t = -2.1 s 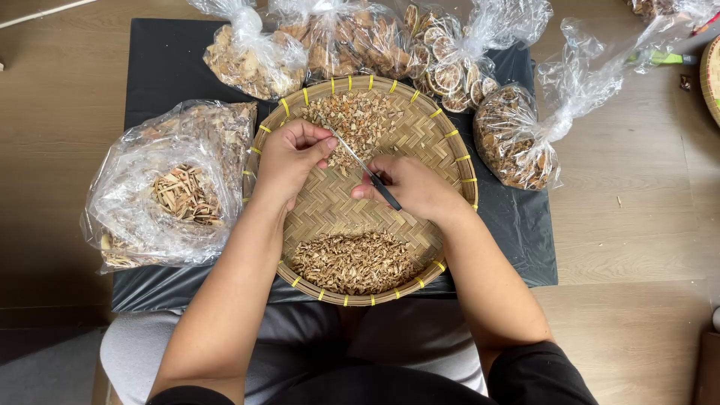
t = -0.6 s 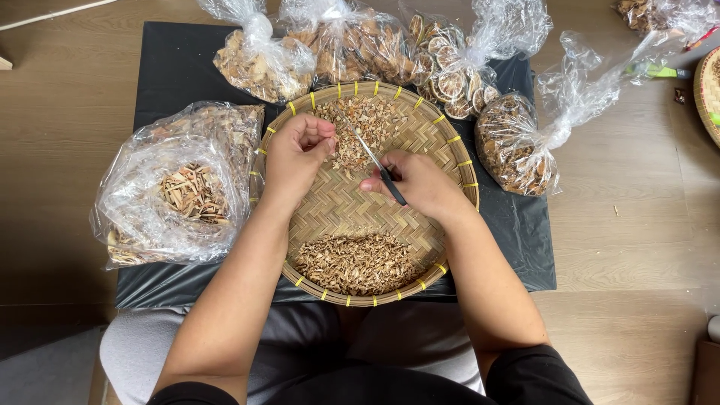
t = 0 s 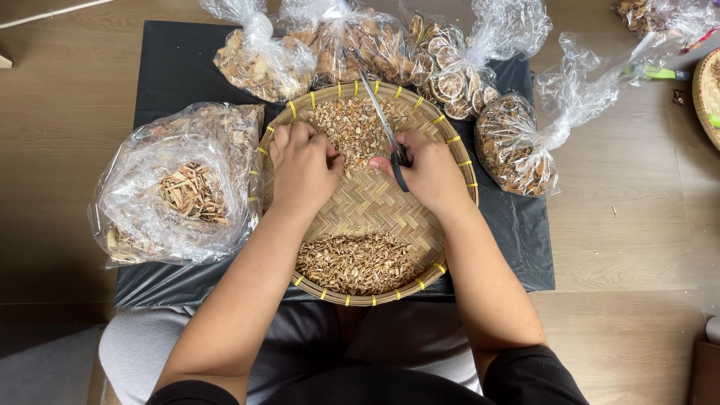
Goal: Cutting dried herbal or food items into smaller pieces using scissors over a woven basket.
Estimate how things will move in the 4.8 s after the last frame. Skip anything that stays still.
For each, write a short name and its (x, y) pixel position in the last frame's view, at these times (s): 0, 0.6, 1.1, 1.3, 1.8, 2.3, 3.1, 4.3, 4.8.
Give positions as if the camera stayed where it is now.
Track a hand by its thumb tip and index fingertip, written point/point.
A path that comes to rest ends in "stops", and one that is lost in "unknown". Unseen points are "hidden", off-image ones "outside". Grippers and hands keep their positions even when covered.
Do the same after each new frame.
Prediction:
black-handled scissors: (390, 138) (389, 145) (380, 166) (379, 166) (385, 163) (383, 165) (384, 172) (385, 167) (395, 162)
left hand: (338, 163)/(328, 159) (333, 159)/(328, 152) (335, 152)/(333, 146) (335, 153)/(332, 145) (339, 146)/(337, 138) (336, 146)/(336, 147) (334, 145)/(335, 147) (337, 147)/(336, 149) (340, 143)/(334, 145)
right hand: (376, 161)/(396, 149) (376, 165)/(395, 150) (361, 191)/(384, 178) (365, 191)/(384, 181) (369, 183)/(387, 180) (371, 184)/(387, 185) (368, 190)/(384, 185) (369, 188)/(383, 185) (388, 195)/(405, 168)

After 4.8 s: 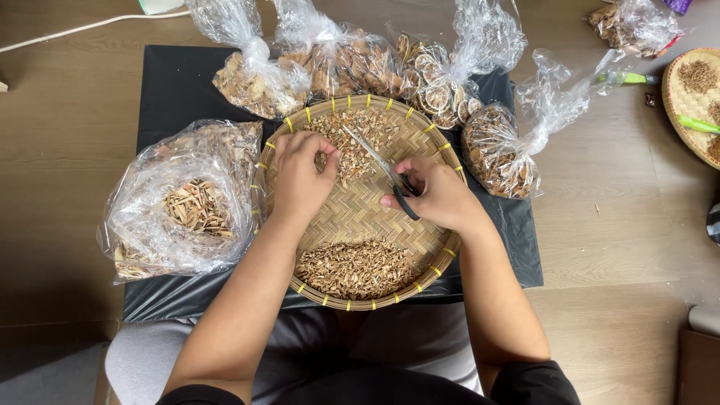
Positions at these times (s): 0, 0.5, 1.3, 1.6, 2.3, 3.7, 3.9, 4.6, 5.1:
black-handled scissors: (389, 172) (382, 181) (385, 185) (384, 188) (383, 189) (392, 181) (392, 179) (385, 189) (383, 189)
left hand: (336, 156)/(330, 157) (341, 161)/(336, 162) (339, 166)/(337, 164) (338, 165)/(337, 165) (341, 165)/(337, 166) (339, 176)/(347, 159) (343, 190)/(348, 181) (339, 154)/(339, 153) (345, 159)/(342, 156)
right hand: (384, 204)/(400, 177) (380, 208)/(389, 187) (381, 211)/(388, 190) (379, 214)/(388, 193) (380, 213)/(387, 198) (381, 202)/(391, 187) (384, 199)/(393, 184) (375, 216)/(386, 191) (376, 216)/(386, 197)

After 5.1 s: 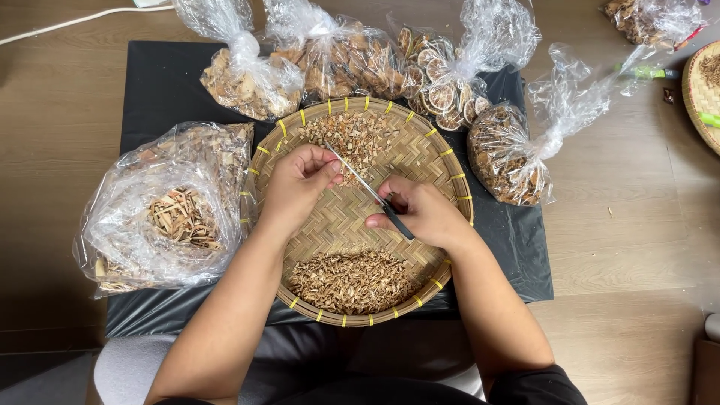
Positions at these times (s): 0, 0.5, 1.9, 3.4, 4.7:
small dried herb chip: (341, 165) (344, 172) (339, 173) (341, 177) (347, 186)
left hand: (338, 167)/(336, 163) (340, 174)/(336, 171) (334, 172)/(321, 156) (335, 174)/(319, 162) (346, 186)/(335, 175)

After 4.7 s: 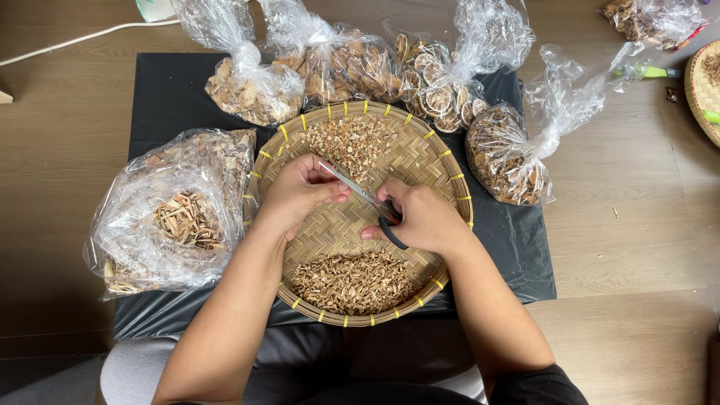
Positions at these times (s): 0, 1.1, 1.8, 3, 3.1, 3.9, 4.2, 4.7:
right hand: (365, 236)/(383, 205) (367, 231)/(383, 205) (365, 230)/(382, 204) (361, 236)/(378, 209) (362, 236)/(379, 210) (358, 238)/(377, 216) (358, 233)/(375, 219) (363, 226)/(378, 205)

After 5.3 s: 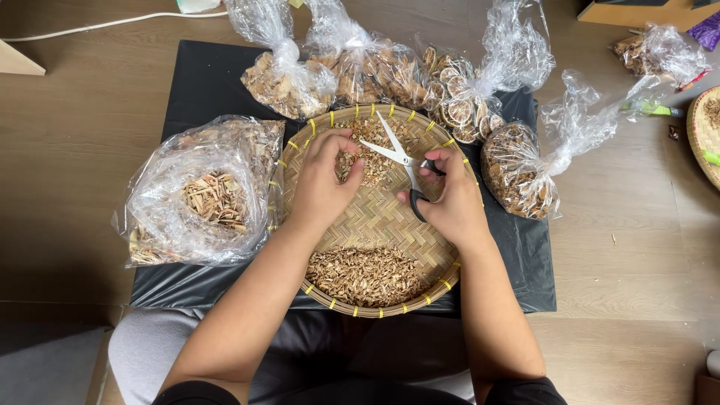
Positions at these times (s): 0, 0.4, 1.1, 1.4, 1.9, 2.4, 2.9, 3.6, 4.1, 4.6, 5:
black-handled scissors: (407, 163) (413, 161) (407, 166) (408, 166) (405, 167) (403, 167) (415, 170) (407, 174) (405, 175) (406, 185) (406, 184)
pale dried herb slice: hidden hidden hidden hidden hidden (193, 189) (383, 155) (389, 147) (384, 150) (381, 154) (380, 149)
left hand: (357, 164)/(355, 155) (367, 174)/(352, 175) (198, 196)/(203, 181) (200, 206)/(195, 200) (204, 212)/(199, 206) (190, 196)/(192, 188) (376, 154)/(373, 142) (381, 151)/(377, 145) (382, 155)/(378, 148) (377, 158)/(374, 152) (379, 153)/(374, 146)
right hand: (402, 199)/(428, 161) (406, 193)/(432, 159) (402, 199)/(423, 165) (399, 200)/(421, 166) (398, 199)/(420, 166) (399, 200)/(419, 169) (398, 201)/(420, 165) (396, 209)/(414, 174) (396, 210)/(412, 178) (398, 209)/(410, 190) (397, 214)/(410, 191)

